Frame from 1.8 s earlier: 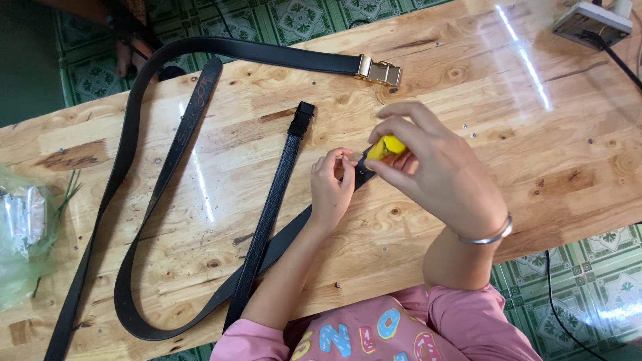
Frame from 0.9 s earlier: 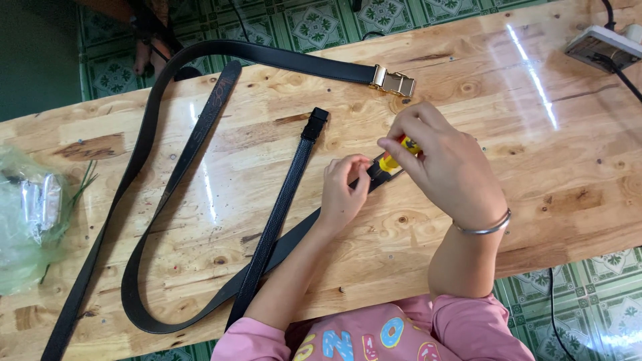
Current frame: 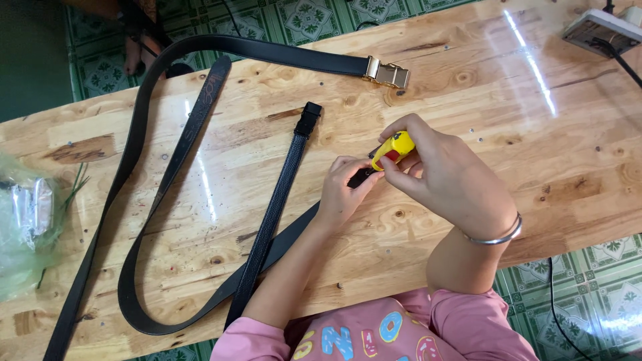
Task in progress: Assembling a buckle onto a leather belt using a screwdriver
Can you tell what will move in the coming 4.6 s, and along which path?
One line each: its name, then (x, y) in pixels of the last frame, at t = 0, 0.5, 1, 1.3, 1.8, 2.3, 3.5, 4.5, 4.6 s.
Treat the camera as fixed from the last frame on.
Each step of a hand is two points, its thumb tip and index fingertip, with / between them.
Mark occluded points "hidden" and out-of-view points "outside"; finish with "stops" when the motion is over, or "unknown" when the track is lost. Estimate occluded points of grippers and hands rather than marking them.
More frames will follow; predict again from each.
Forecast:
yellow and red screwdriver: (389, 152) (388, 148) (394, 149) (394, 153) (392, 149) (391, 151) (382, 167) (386, 175) (386, 173)
left hand: (383, 176)/(374, 165) (372, 172)/(372, 166) (372, 173)/(378, 168) (347, 162)/(360, 152) (370, 174)/(368, 173) (373, 173)/(375, 170) (371, 175)/(371, 171) stops
right hand: (383, 164)/(386, 144) (376, 168)/(377, 122) (396, 155)/(388, 127) (360, 153)/(409, 150) (358, 156)/(397, 140) (409, 163)/(387, 122) (391, 181)/(366, 152) (398, 189)/(372, 166) (402, 190)/(374, 165)

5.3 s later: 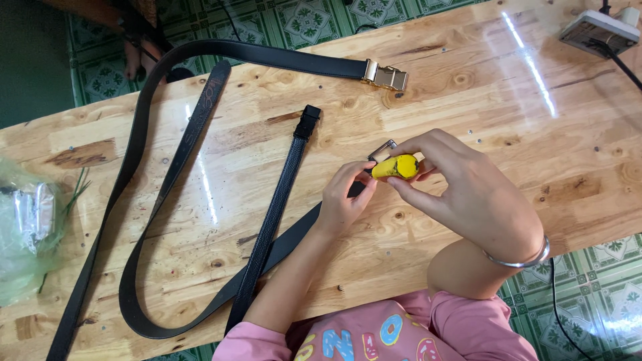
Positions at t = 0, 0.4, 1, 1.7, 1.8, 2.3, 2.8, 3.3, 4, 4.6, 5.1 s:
right hand: (393, 184)/(389, 158) (390, 187)/(379, 151) (395, 179)/(387, 131) (390, 167)/(385, 131) (386, 165)/(384, 138) (383, 172)/(378, 144) (387, 181)/(372, 139) (389, 173)/(376, 152) (381, 175)/(387, 139) (383, 176)/(388, 154) (378, 181)/(385, 151)

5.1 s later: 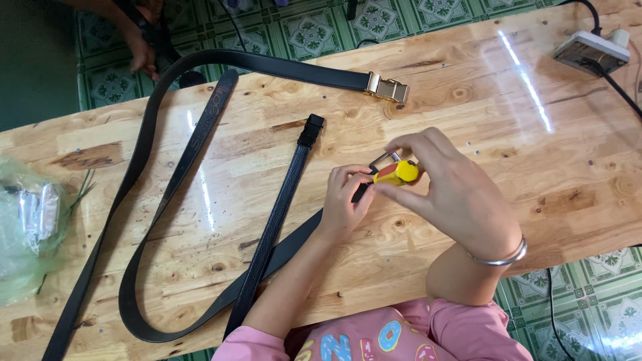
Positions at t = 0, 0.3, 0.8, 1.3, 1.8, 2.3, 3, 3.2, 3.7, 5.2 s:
right hand: (381, 187)/(387, 158) (390, 181)/(387, 157) (389, 186)/(381, 158) (391, 182)/(397, 163) (410, 181)/(391, 148) (399, 186)/(379, 152) (410, 183)/(384, 153) (388, 183)/(382, 154) (348, 318)/(341, 319) (358, 269)/(331, 232)

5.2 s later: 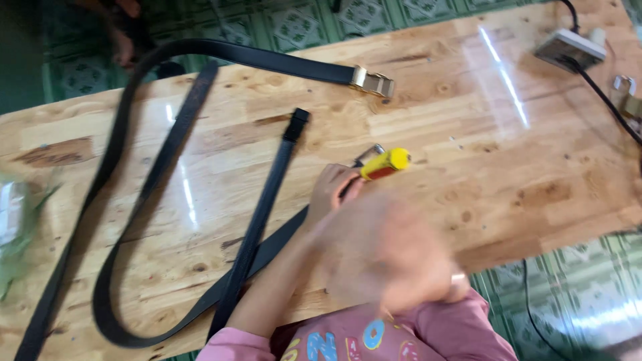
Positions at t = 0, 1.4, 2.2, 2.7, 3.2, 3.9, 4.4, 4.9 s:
yellow and red screwdriver: (380, 166) (366, 170) (375, 167) (371, 167) (379, 172) (375, 168) (377, 166) (367, 171)
right hand: (344, 271)/(315, 232) (380, 182)/(353, 164) (374, 173)/(368, 150) (373, 176)/(370, 157) (369, 180)/(372, 164) (388, 176)/(367, 150) (371, 170)/(373, 151) (363, 187)/(360, 155)

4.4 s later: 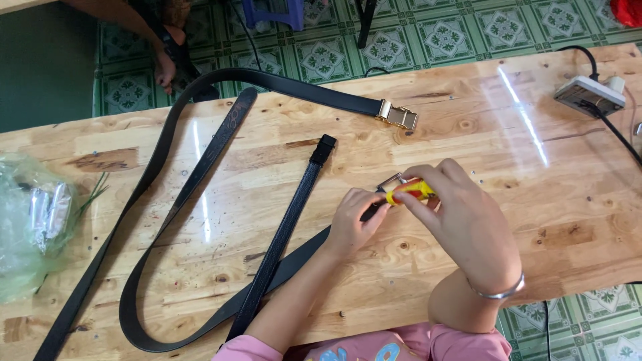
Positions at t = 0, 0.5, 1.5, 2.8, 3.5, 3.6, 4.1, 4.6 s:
yellow and red screwdriver: (406, 194) (398, 197) (403, 192) (402, 197) (401, 197) (400, 191) (412, 138) (425, 149)
left hand: (387, 205)/(386, 200) (385, 206)/(382, 201) (387, 206)/(386, 199) (384, 206)/(383, 203) (383, 207)/(382, 204) (383, 206)/(382, 203) (328, 171)/(303, 147) (360, 188)/(350, 172)
right hand: (401, 197)/(403, 179) (393, 212)/(391, 182) (398, 199)/(425, 188) (404, 208)/(397, 179) (405, 217)/(391, 171) (399, 208)/(390, 168) (391, 141)/(389, 150) (419, 136)/(426, 135)

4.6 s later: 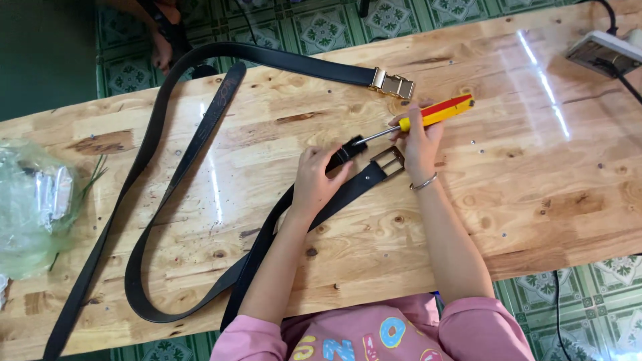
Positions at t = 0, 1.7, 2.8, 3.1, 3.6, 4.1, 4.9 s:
yellow and red screwdriver: (419, 119) (411, 121) (415, 122) (409, 120) (406, 122) (407, 122) (411, 129)
left hand: (351, 163)/(340, 146) (68, 327)/(90, 321) (319, 288)/(318, 311) (282, 179)/(287, 207) (348, 159)/(331, 150) (351, 163)/(333, 153) (354, 169)/(341, 157)
right hand: (412, 106)/(420, 104) (403, 109)/(412, 106) (405, 110)/(412, 112) (413, 107)/(405, 113) (408, 110)/(402, 114) (408, 110)/(405, 114) (402, 113)/(398, 129)

